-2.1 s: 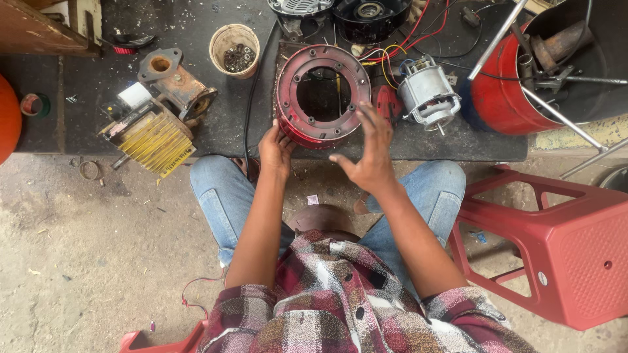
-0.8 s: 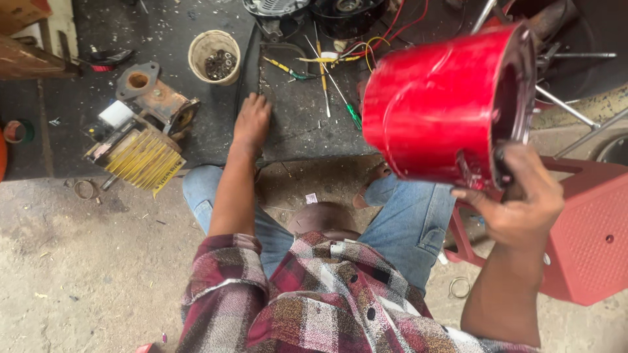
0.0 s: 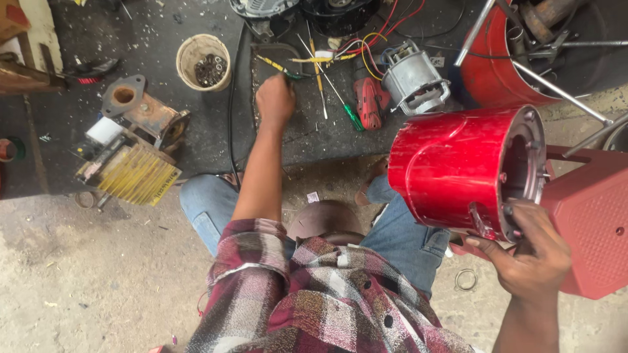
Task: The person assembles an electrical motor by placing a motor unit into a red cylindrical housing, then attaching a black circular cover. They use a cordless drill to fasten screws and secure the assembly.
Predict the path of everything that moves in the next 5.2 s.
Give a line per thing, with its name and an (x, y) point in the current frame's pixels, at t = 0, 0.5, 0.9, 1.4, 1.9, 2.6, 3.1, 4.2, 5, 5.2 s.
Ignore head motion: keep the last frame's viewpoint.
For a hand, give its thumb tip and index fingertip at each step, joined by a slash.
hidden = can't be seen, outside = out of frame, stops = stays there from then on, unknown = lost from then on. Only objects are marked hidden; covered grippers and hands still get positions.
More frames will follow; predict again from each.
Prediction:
red cylindrical housing: (466, 172) (442, 170) (415, 180) (338, 159) (300, 125) (303, 117) stops
left hand: (293, 80)/(286, 82) (321, 127)/(314, 123) (290, 132)/(296, 137) (270, 175)/(278, 188) (284, 165)/(269, 166) (282, 160)/(289, 167) (292, 189)/(297, 187) (316, 203)/(313, 190) (285, 200)/(270, 183) (200, 170)/(130, 163)
right hand: (469, 241)/(503, 209) (446, 236)/(477, 203) (422, 242)/(446, 206) (355, 206)/(340, 186) (333, 165)/(312, 153) (348, 124)/(354, 95) (363, 169)/(356, 171) (404, 142)/(403, 133) (427, 123)/(427, 110) (427, 120)/(429, 108)

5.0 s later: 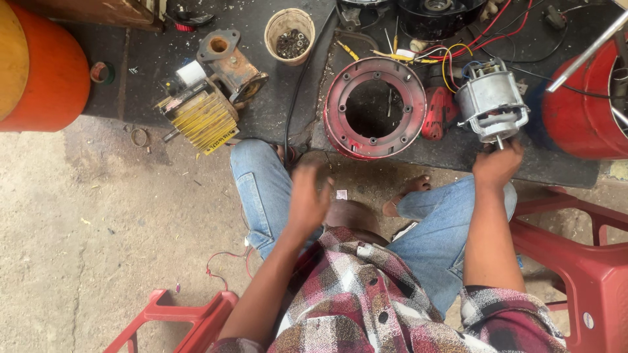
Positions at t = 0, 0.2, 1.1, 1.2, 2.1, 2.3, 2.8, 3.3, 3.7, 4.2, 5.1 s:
rusty yellow water pump: (211, 95) (211, 94) (195, 96) (193, 97) (177, 93) (174, 90) (175, 90) (179, 72) (171, 75) stops
grey vented round cover: (363, 3) (363, 3) (363, 3) (363, 3) (363, 3) (363, 3) (363, 3) (363, 3) (363, 3) outside outside
left hand: (330, 182)/(320, 162) (260, 132)/(206, 107) (215, 128)/(151, 88) (208, 130)/(148, 80) (122, 75)/(134, 37) (120, 70)/(91, 51) (173, 80)/(147, 77) (164, 61)/(154, 35) (334, 34)/outside outside (359, 30)/outside

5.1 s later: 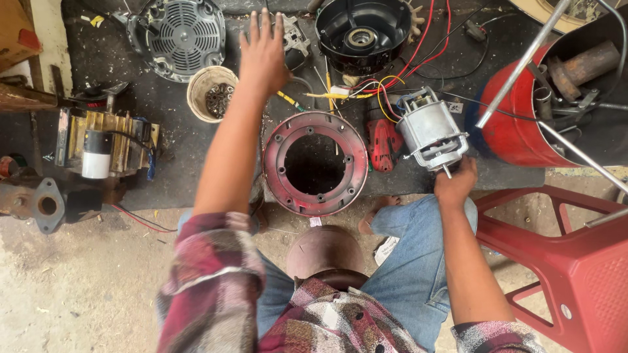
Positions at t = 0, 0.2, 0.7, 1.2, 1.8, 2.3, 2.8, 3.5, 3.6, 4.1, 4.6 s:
black circular cover: (362, 34) (362, 34) (363, 35) (266, 11) (179, 15) (189, 34) stops
grey metal motor bracket: (292, 41) (279, 33) (251, 38) stops
small oil bottle with red nozzle: hidden hidden hidden (359, 61) (359, 61) (359, 61) (344, 46) (298, 42) stops
large green-handled screwdriver: hidden hidden hidden (329, 33) (329, 33) (329, 33) (321, 28) (280, 26) stops
red test lead wire: (420, 51) (420, 51) (420, 51) (420, 51) (420, 51) (420, 51) (420, 51) (420, 56) (418, 53) (430, 43) (402, 68)
left hand: (289, 74)/(273, 14) (282, 68)/(258, 19) (337, 71)/(335, 22) (239, 45)/(249, 22) (199, 63)/(188, 53) (309, 64)/(306, 44) (350, 79)/(337, 60) (447, 15)/(473, 2) (460, 2)/outside (458, 3)/outside (357, 59)/(365, 51)
right hand: (445, 169)/(451, 156) (445, 170)/(453, 156) (444, 166)/(452, 156) (441, 163)/(450, 155) (442, 161)/(450, 156) (440, 161)/(452, 155) (441, 165)/(449, 155) (439, 160)/(447, 157) stops

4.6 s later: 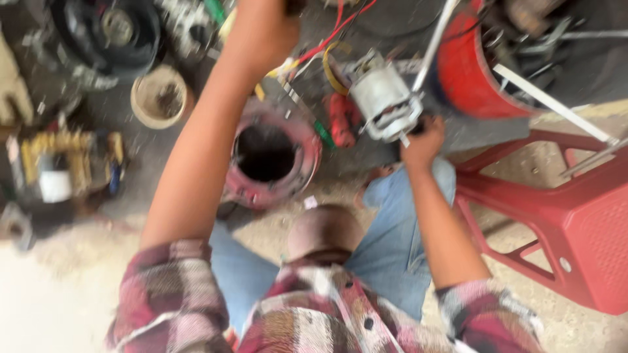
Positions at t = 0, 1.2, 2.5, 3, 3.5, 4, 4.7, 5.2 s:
red cylindrical housing: (271, 157) (265, 152) (274, 144) stops
silver electric motor: (383, 96) (383, 96) (382, 100) (340, 225) (348, 209) (328, 186) (331, 133) (303, 138)
left hand: (275, 36)/(281, 25) (225, 167)/(225, 164) (244, 214)/(187, 206) (269, 165)/(261, 104) (287, 153)/(284, 147) (290, 153)/(285, 133) (266, 196)/(255, 167) (259, 185)/(262, 177)
right hand: (404, 121)/(416, 118) (409, 128)/(420, 120) (379, 126)/(417, 91) (366, 279)/(384, 183) (362, 254)/(388, 171) (337, 222)/(358, 147) (333, 165)/(352, 111) (310, 155)/(326, 102)

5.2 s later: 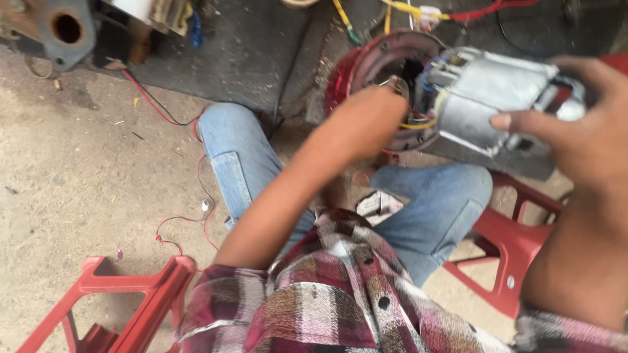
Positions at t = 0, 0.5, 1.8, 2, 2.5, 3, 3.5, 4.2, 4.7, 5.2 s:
red cylindrical housing: (388, 78) (400, 91) (371, 144) (373, 144) (392, 129) (398, 127) (398, 127) (414, 151) (424, 190) (478, 304)
silver electric motor: (496, 101) (506, 122) (420, 231) (421, 233) (448, 198) (464, 117) (480, 120) (470, 122) (441, 133) (448, 120)
left hand: (383, 124)/(387, 118) (376, 96)/(347, 82) (347, 182)/(320, 149) (348, 180)/(324, 148) (370, 151)/(342, 134) (386, 167)/(366, 138) (400, 147)/(409, 139) (379, 149)/(390, 134) (398, 188)/(399, 90) (433, 177)/(437, 84)
right hand: (504, 121)/(545, 79) (503, 151)/(573, 104) (422, 270)/(467, 222) (424, 271)/(470, 223) (453, 241)/(517, 191) (478, 154)/(534, 98) (510, 145)/(538, 105) (477, 165)/(533, 93) (481, 195)/(451, 131) (493, 189)/(490, 88)

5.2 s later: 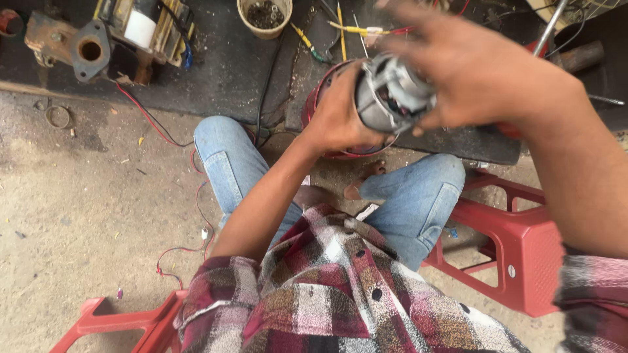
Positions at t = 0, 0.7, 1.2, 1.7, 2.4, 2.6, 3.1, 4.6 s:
red cylindrical housing: (339, 108) (339, 108) (339, 108) (386, 111) (385, 105) (384, 105) (380, 101) (385, 92)
silver electric motor: (391, 94) (395, 72) (401, 85) (394, 90) (393, 91) (386, 89) (385, 81) (379, 93)
left hand: (385, 137)/(370, 61) (397, 115)/(367, 47) (387, 114)/(363, 61) (354, 121)/(350, 88) (340, 123)/(343, 113) (337, 123)/(340, 103) (344, 112)/(343, 104) (344, 136)/(340, 90)
right hand: (423, 126)/(389, 40) (421, 69)/(435, 28) (425, 68)/(427, 35) (418, 66)/(423, 44) (413, 78)/(414, 44) (400, 74)/(402, 41) (403, 74)/(399, 36) (363, 121)/(382, 69)

